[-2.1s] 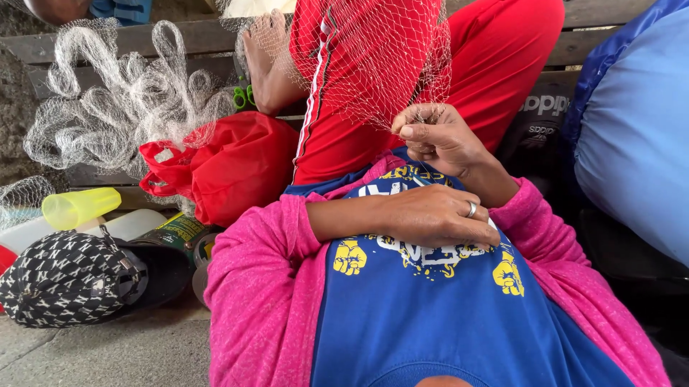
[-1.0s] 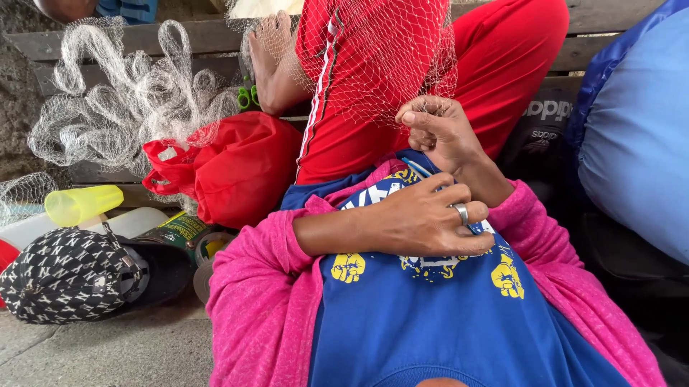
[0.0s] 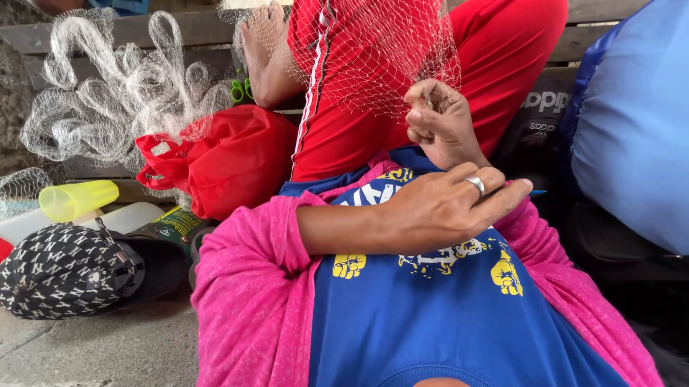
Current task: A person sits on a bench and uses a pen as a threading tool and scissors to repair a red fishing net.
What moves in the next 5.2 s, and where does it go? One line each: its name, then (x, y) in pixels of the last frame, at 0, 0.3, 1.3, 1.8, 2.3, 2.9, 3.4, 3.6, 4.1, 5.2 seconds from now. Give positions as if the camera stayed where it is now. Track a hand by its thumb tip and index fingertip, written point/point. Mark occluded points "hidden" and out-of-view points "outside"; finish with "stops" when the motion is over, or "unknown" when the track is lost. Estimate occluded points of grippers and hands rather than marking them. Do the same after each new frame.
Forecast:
blue netting needle: (497, 191) (474, 173) (476, 179) (412, 122) (385, 98) (384, 100) (413, 107) (425, 141) (380, 111) (387, 101)
fine white mesh fishing net: (385, 56) (386, 47) (387, 38) (383, 37) (384, 38) (384, 36) (379, 32) (382, 35) stops
left hand: (494, 189)/(523, 182) (464, 171)/(496, 166) (472, 179)/(487, 180) (405, 124)/(423, 120) (370, 104)/(383, 98) (372, 105)/(391, 96) (418, 108)/(425, 102) (428, 157)/(441, 153) (376, 119)/(383, 105) (389, 108)/(389, 90)
right hand: (406, 109)/(409, 95) (422, 82)/(413, 87) (418, 86)/(413, 86) (423, 83)/(416, 85) (424, 86)/(412, 88) (423, 89)/(413, 88) (406, 101)/(404, 99) (402, 97)/(396, 99) (399, 98)/(391, 97) (400, 106)/(395, 106)

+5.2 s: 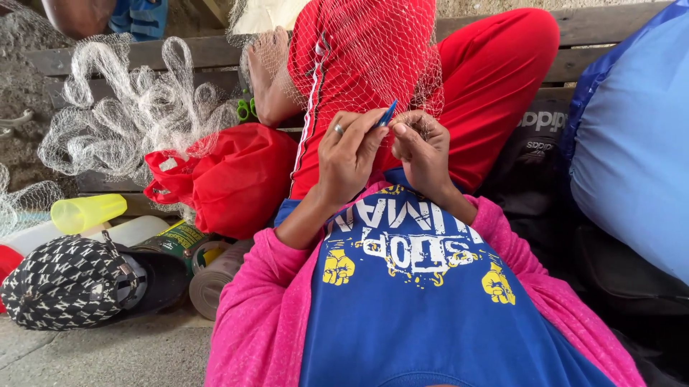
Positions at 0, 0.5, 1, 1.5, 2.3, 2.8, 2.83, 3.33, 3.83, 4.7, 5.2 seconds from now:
blue netting needle: (381, 120) (326, 92) (435, 213) (471, 212) (486, 217) (416, 170) (389, 156) (372, 121) (372, 123) (465, 170) (451, 157)
left hand: (383, 127)/(382, 110) (312, 83)/(318, 74) (427, 209)/(448, 207) (475, 204)/(484, 206) (498, 224)/(499, 215) (413, 173)/(431, 160) (395, 165)/(410, 148) (364, 129)/(378, 115) (375, 125)/(380, 113) (490, 190)/(493, 179) (465, 154)/(482, 148)
right hand: (396, 125)/(391, 124) (392, 125)/(391, 127) (379, 135)/(378, 127) (387, 132)/(386, 130) (391, 130)/(395, 128) (408, 109)/(402, 110) (412, 106)/(404, 108) (423, 96)/(410, 96) (414, 107)/(405, 106) (401, 114)/(397, 109) (395, 126)/(387, 120)

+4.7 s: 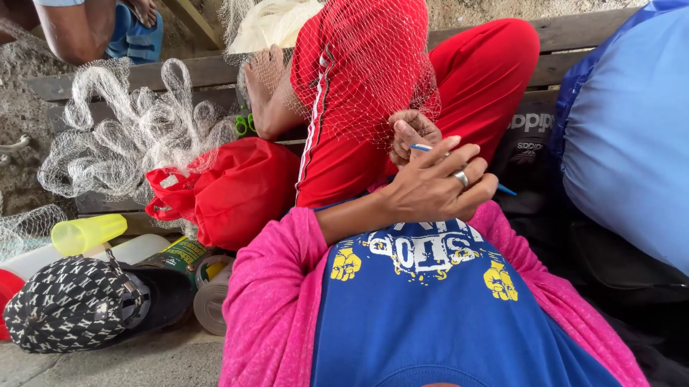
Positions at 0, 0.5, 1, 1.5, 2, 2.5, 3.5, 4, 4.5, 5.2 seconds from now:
blue netting needle: (463, 169) (449, 157) (455, 163) (448, 180) (450, 176) (458, 199) (352, 149) (353, 147) (366, 141) (391, 116)
left hand: (488, 186)/(490, 176) (462, 154)/(477, 147) (477, 166)/(485, 150) (474, 188)/(469, 184) (469, 183)/(470, 180) (465, 203)/(469, 200) (339, 150)/(354, 146) (342, 148)/(355, 145) (356, 139)/(368, 138) (405, 116)/(401, 110)
right hand: (398, 121)/(394, 117) (392, 134)/(384, 128) (387, 141)/(378, 133) (381, 155)/(377, 142) (380, 155)/(375, 150) (404, 146)/(387, 146) (386, 152)/(385, 149) (386, 153)/(385, 148) (388, 151)/(387, 146) (389, 125)/(394, 124)

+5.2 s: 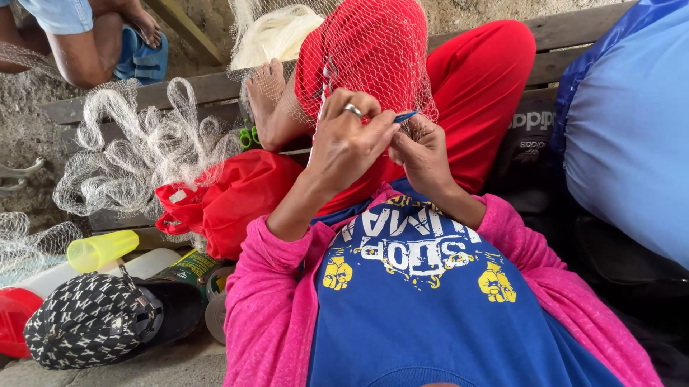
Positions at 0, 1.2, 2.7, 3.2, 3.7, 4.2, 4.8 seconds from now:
blue netting needle: (385, 123) (334, 104) (369, 153) (409, 203) (419, 198) (433, 197) (455, 195)
left hand: (398, 122)/(394, 117) (340, 101)/(354, 107) (387, 152)/(396, 153) (444, 237)/(444, 237) (466, 220)/(461, 220) (461, 206)/(463, 208) (457, 196)/(475, 189)
right hand: (385, 131)/(389, 130) (386, 121)/(403, 126) (377, 133)/(377, 131) (378, 145)/(380, 144) (390, 140)/(386, 139) (397, 119)/(396, 123) (406, 124)/(404, 123)

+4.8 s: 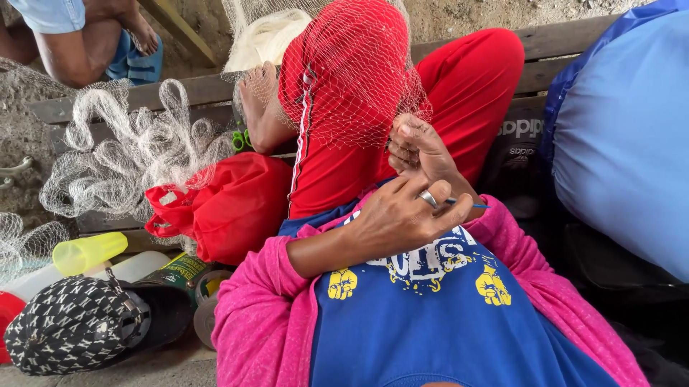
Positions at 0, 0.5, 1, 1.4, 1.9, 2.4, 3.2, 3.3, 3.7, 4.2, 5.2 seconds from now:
blue netting needle: (447, 200) (386, 154) (364, 136) (363, 137) (392, 126) (396, 115) (339, 93) (340, 99) (345, 152) (313, 131) (418, 202)
left hand: (449, 200)/(466, 194) (390, 163)/(403, 152) (355, 146)/(368, 132) (356, 142)/(370, 132) (383, 137)/(391, 127) (404, 110)/(404, 99) (345, 86)/(357, 86) (354, 96)/(362, 95) (356, 148)/(352, 134) (326, 134)/(318, 137) (420, 197)/(439, 196)
right hand: (399, 129)/(398, 128) (404, 119)/(402, 124) (405, 114)/(399, 119) (402, 117)/(394, 121) (388, 125)/(384, 126) (387, 118)/(386, 120) (377, 129)/(370, 118) (376, 130)/(371, 121) (366, 136)/(365, 131) (377, 127)/(381, 125) (388, 123)/(385, 126)

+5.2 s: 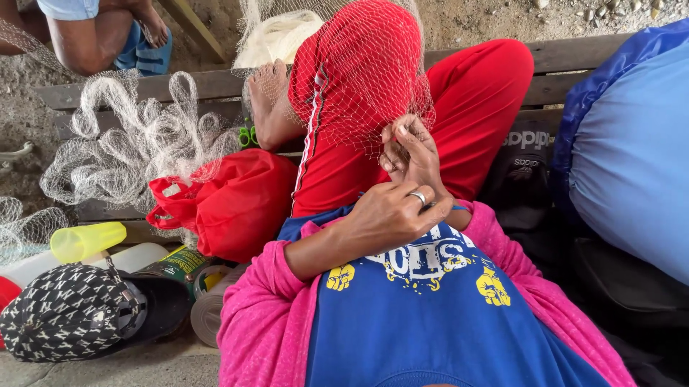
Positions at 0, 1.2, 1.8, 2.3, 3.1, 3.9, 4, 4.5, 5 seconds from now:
blue netting needle: (426, 205) (367, 140) (362, 138) (381, 133) (401, 61) (328, 95) (325, 106) (347, 123) (359, 133)
left hand: (429, 200)/(447, 201) (363, 152)/(380, 135) (353, 145)/(367, 132) (384, 136)/(386, 126) (394, 68)/(399, 61) (363, 80)/(376, 76) (344, 94)/(361, 92) (384, 135)/(386, 141) (392, 150)/(394, 151)
right hand: (400, 127)/(396, 129) (406, 124)/(405, 137) (409, 125)/(403, 139) (396, 136)/(392, 145) (390, 117)/(386, 130) (406, 108)/(402, 124) (408, 108)/(402, 123) (393, 137)/(399, 133) (393, 147)/(399, 138)

